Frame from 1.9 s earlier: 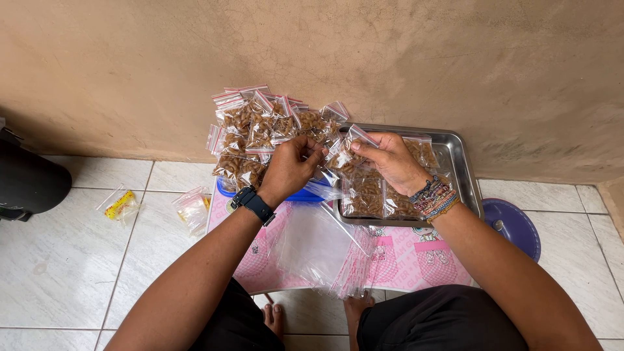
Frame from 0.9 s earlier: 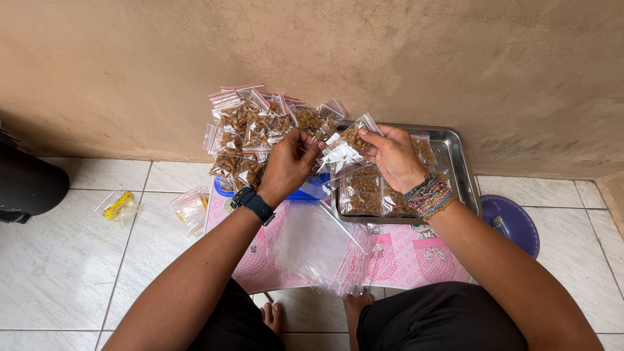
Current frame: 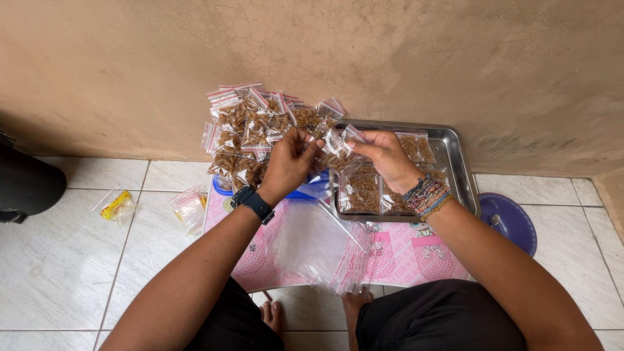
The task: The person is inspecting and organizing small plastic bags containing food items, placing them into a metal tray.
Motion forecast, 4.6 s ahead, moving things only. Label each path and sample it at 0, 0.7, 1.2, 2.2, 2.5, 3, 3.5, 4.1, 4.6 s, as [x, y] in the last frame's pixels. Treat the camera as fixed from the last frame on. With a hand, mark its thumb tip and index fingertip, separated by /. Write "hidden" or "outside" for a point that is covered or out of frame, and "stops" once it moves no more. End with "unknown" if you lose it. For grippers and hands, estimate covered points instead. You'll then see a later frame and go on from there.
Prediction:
large clear plastic bag: [330, 166] [327, 155] [330, 128] [330, 128] [331, 131] [330, 132] [334, 131] stops
small zip packet of brown snacks: [343, 146] [336, 163] [347, 147] [342, 149] [339, 153] [338, 150] [344, 149] [346, 148] [342, 150]
left hand: [321, 142]/[315, 145] [318, 137]/[313, 140] [319, 128]/[284, 116] [330, 153]/[313, 138] [334, 156]/[316, 139] [332, 162]/[318, 140] [333, 159]/[324, 149] stops
right hand: [352, 145]/[352, 148] [336, 166]/[334, 167] [352, 144]/[353, 142] [347, 145]/[342, 147] [345, 148]/[340, 151] [348, 143]/[344, 141] [352, 140]/[352, 140] [351, 139]/[350, 138] [348, 143]/[345, 146]

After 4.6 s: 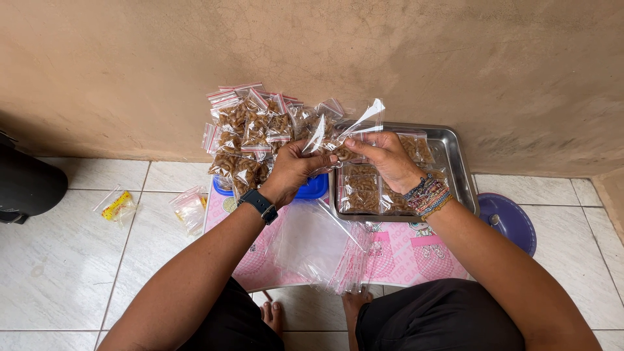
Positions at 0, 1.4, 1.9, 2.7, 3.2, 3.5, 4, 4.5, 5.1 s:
large clear plastic bag: [337, 132] [334, 132] [329, 129] [311, 115] [312, 116] [316, 117] [318, 118] [319, 122] [324, 131]
small zip packet of brown snacks: [341, 149] [333, 154] [328, 153] [313, 131] [312, 131] [315, 135] [318, 136] [320, 137] [327, 150]
small zip packet of brown snacks: hidden hidden hidden [322, 156] [322, 156] [319, 162] [321, 163] [326, 163] [379, 123]
left hand: [334, 160]/[328, 149] [335, 160]/[332, 147] [333, 153]/[327, 147] [306, 127]/[303, 120] [303, 125]/[304, 121] [305, 128]/[307, 122] [305, 130]/[307, 125] [320, 141]/[312, 123] [323, 150]/[320, 138]
right hand: [348, 142]/[345, 145] [386, 104]/[339, 143] [344, 147]/[342, 151] [348, 148]/[344, 144] [329, 175]/[322, 162] [329, 173]/[324, 160] [332, 164]/[334, 162] [337, 163]/[335, 158] [390, 120]/[398, 118]

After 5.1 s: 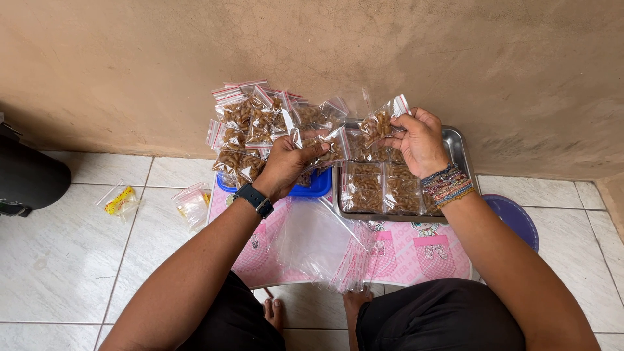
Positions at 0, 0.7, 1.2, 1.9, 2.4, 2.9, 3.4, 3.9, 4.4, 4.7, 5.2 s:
large clear plastic bag: [327, 129] [334, 139] [334, 140] [336, 139] [339, 145] [344, 148] [345, 151] stops
small zip packet of brown snacks: [330, 148] [331, 156] [333, 158] [332, 160] [332, 166] [337, 168] [339, 172] [341, 174] [339, 177] [343, 177] [340, 171]
small zip packet of brown snacks: [382, 121] [381, 131] [367, 133] [370, 124] [355, 137] [358, 138] [352, 139] [344, 142] [336, 143] [338, 142] [337, 136]
left hand: [326, 148]/[323, 135] [328, 154]/[326, 139] [327, 152]/[325, 140] [328, 147]/[331, 139] [327, 149]/[330, 144] [335, 166]/[335, 145] [335, 165]/[335, 150] [332, 168]/[331, 159] [331, 158]/[333, 157] [336, 156]/[340, 156] [325, 153]/[328, 157]
right hand: [393, 119]/[401, 117] [389, 125]/[398, 123] [377, 132]/[385, 120] [383, 125]/[392, 112] [363, 141]/[372, 129] [365, 134]/[367, 130] [357, 138]/[358, 133] [353, 139]/[353, 137] [354, 145]/[352, 147] [360, 138]/[355, 137] [360, 140]/[354, 139]

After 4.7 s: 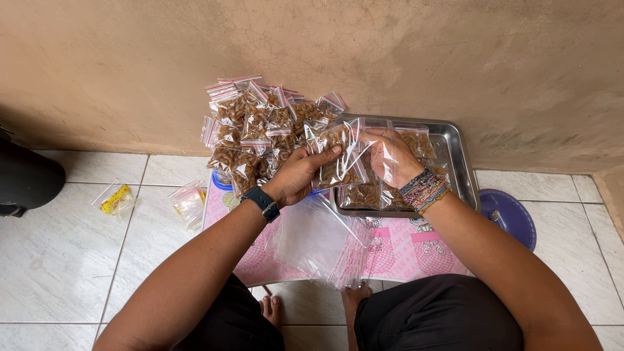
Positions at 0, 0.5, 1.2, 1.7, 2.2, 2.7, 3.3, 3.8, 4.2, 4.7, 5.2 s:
large clear plastic bag: [348, 151] [346, 149] [347, 147] [344, 147] [349, 151] [339, 144] [316, 123] [316, 128] [319, 134] [330, 144] [333, 144]
small zip packet of brown snacks: [341, 173] [338, 167] [340, 166] [337, 166] [344, 169] [335, 161] [319, 142] [321, 143] [323, 148] [327, 160] [327, 160]
small zip packet of brown snacks: [336, 137] [335, 131] [337, 133] [333, 134] [337, 133] [321, 125] [295, 112] [296, 116] [301, 120] [310, 132] [311, 130]
small zip packet of brown snacks: hidden hidden hidden hidden hidden hidden hidden [354, 128] [384, 109] [362, 132] [365, 125]
left hand: [334, 152]/[338, 152] [323, 149]/[327, 153] [326, 155]/[331, 152] [328, 154]/[331, 152] [338, 151]/[342, 151] [323, 131]/[336, 141] [300, 110]/[316, 116] [297, 113]/[314, 120] [299, 118]/[311, 126] [307, 118]/[321, 129] [307, 120]/[317, 130]
right hand: [358, 133]/[353, 133] [358, 135]/[353, 134] [355, 140]/[353, 141] [351, 142]/[352, 133] [349, 142]/[348, 137] [356, 121]/[346, 121] [334, 164]/[333, 160] [356, 135]/[360, 130] [398, 103]/[403, 104] [372, 126]/[378, 125] [377, 124]/[383, 122]

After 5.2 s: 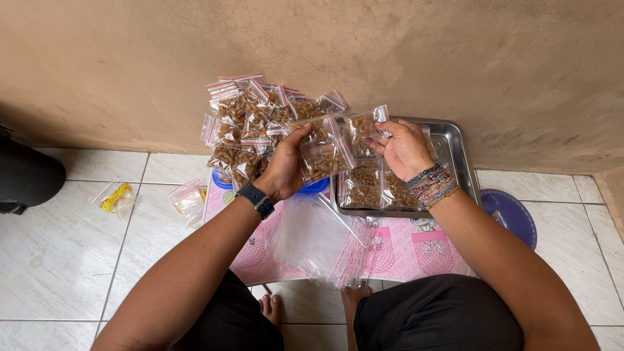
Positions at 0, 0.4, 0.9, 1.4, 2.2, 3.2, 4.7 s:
large clear plastic bag: [333, 144] [334, 146] [336, 146] [336, 149] [341, 149] [346, 150] [354, 153]
small zip packet of brown snacks: [327, 160] [324, 162] [326, 166] [329, 169] [333, 168] [340, 170] [348, 175]
small zip packet of brown snacks: [311, 131] [308, 132] [312, 133] [314, 135] [325, 131] [329, 132] [333, 139]
small zip packet of brown snacks: [365, 125] [355, 137] [348, 140] [347, 143] [338, 150] [340, 154] [345, 157]
left hand: [307, 120]/[317, 131] [305, 118]/[315, 128] [309, 121]/[320, 134] [313, 125]/[329, 136] [312, 121]/[330, 127] [329, 145]/[325, 151] [332, 165]/[332, 153]
right hand: [377, 124]/[383, 123] [363, 138]/[372, 136] [356, 142]/[365, 139] [353, 147]/[354, 140] [361, 148]/[356, 149] [356, 140]/[355, 138] [359, 126]/[363, 125]

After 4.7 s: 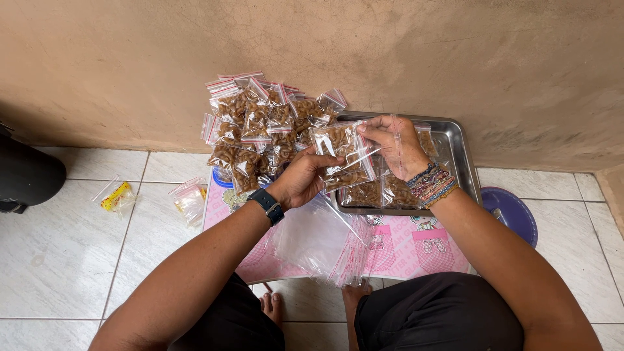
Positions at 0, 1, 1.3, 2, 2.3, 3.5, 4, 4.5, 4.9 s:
large clear plastic bag: [354, 153] [361, 156] [349, 148] [351, 146] [350, 144] [347, 135] [335, 119] [353, 122] [345, 124]
small zip packet of brown snacks: [348, 175] [352, 180] [349, 171] [350, 170] [348, 167] [351, 159] [345, 144] [359, 140] [360, 145]
small zip packet of brown snacks: [333, 139] [339, 143] [330, 135] [331, 136] [329, 130] [324, 130] [312, 125] [328, 129] [324, 128]
small zip packet of brown snacks: [345, 157] [351, 161] [346, 153] [347, 152] [347, 148] [341, 140] [330, 129] [344, 135] [345, 138]
left hand: [333, 165]/[332, 153] [344, 167]/[341, 159] [334, 157]/[331, 153] [331, 162]/[329, 154] [333, 151]/[334, 141] [330, 152]/[324, 149] [335, 147]/[328, 136] [341, 154]/[337, 139] [338, 157]/[332, 140]
right hand: [360, 126]/[364, 125] [357, 131]/[359, 133] [363, 137]/[362, 135] [362, 143]/[363, 135] [365, 145]/[364, 142] [382, 118]/[373, 125] [349, 127]/[348, 120] [358, 121]/[360, 121] [396, 93]/[393, 87]

